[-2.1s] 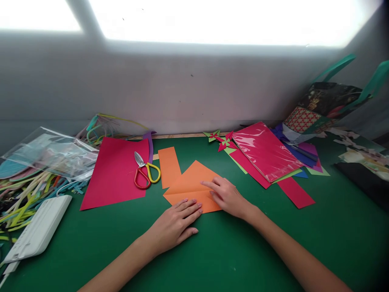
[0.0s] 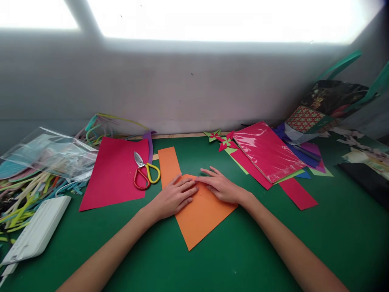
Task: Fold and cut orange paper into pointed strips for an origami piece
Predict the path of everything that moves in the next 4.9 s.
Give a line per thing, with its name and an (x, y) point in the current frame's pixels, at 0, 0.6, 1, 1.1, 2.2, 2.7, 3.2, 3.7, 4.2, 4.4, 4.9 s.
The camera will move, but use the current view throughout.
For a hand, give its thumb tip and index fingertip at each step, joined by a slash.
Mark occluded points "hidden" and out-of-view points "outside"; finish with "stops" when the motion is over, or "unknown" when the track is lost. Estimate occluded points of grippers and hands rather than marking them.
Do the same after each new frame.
folded orange paper sheet: (201, 208) (199, 194) (199, 194) (199, 193) (203, 198) (203, 198) (201, 196) (201, 194) (201, 191) stops
left hand: (192, 198)/(200, 189) (208, 245)/(206, 220) (207, 231)/(207, 216) (204, 226)/(208, 213) (205, 187)/(205, 176) (192, 185)/(194, 175) (213, 248)/(211, 221) (195, 220)/(213, 217) (198, 204)/(199, 206) (199, 203)/(202, 203) (199, 202)/(204, 188)
right hand: (210, 184)/(195, 179) (210, 186)/(199, 184) (210, 186)/(199, 184) (210, 185)/(199, 183) (208, 184)/(203, 175) (217, 177)/(212, 171) (218, 178)/(212, 174) (219, 192)/(209, 182) (210, 194)/(200, 185) (215, 193)/(207, 184) (211, 197)/(204, 197)

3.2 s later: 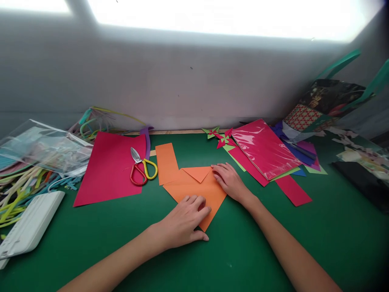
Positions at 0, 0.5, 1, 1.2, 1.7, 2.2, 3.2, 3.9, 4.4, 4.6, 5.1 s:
left hand: (210, 243)/(208, 216) (192, 216)/(210, 213) (195, 200)/(195, 202) (196, 199)/(199, 199) (196, 198)/(201, 184) (196, 201)/(200, 191) (202, 196)/(201, 197) (193, 173)/(195, 176) (194, 180)/(197, 184) (194, 181)/(198, 183) (194, 187)/(200, 184)
right hand: (216, 175)/(210, 170) (216, 189)/(207, 178) (207, 190)/(198, 181) (212, 189)/(204, 181) (209, 193)/(201, 193) (208, 195)/(200, 192) (207, 195)/(204, 189) (206, 196)/(206, 198) (209, 194)/(199, 191) (208, 194)/(200, 191) (204, 204)/(200, 191)

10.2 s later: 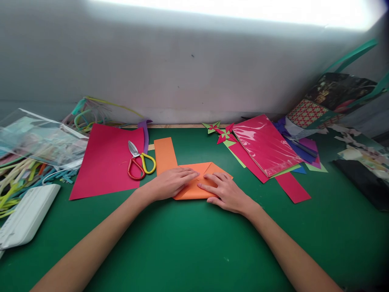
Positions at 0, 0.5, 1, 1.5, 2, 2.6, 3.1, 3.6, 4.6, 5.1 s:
right hand: (207, 200)/(199, 186) (207, 200)/(199, 186) (207, 199)/(198, 186) (207, 199)/(199, 185) (204, 208)/(197, 191) (205, 214)/(198, 195) (206, 200)/(199, 186) (206, 198)/(198, 185) (206, 221)/(200, 206) (209, 223)/(205, 204)

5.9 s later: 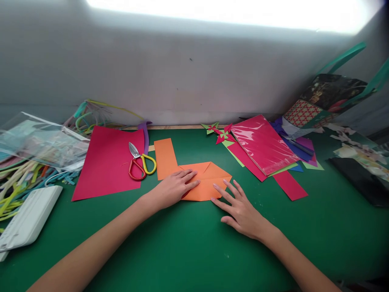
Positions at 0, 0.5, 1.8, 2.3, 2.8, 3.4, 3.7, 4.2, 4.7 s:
left hand: (188, 188)/(199, 182) (188, 188)/(199, 182) (188, 187)/(200, 182) (187, 182)/(200, 175) (204, 214)/(208, 195) (199, 218)/(205, 198) (199, 219)/(206, 198) (200, 218)/(204, 198) (197, 226)/(202, 201)
right hand: (220, 218)/(211, 200) (218, 213)/(208, 194) (207, 188)/(199, 185) stops

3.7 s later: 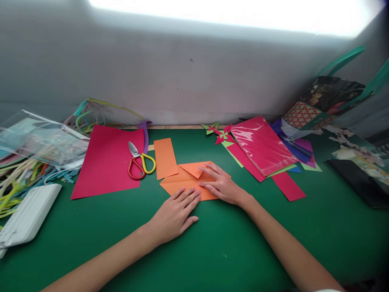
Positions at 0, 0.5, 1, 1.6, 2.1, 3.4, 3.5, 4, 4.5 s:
left hand: (198, 218)/(204, 197) (198, 218)/(203, 197) (196, 226)/(201, 200) (181, 227)/(188, 206) (183, 214)/(196, 200) (188, 215)/(199, 200) (188, 215)/(199, 200) (188, 217)/(199, 201) (184, 215)/(194, 202)
right hand: (207, 186)/(199, 185) (206, 188)/(197, 183) (206, 186)/(197, 183) (206, 186)/(196, 183) (206, 186)/(196, 183) (218, 209)/(206, 201) (222, 208)/(211, 201) (207, 195)/(198, 186) (207, 194)/(197, 185)

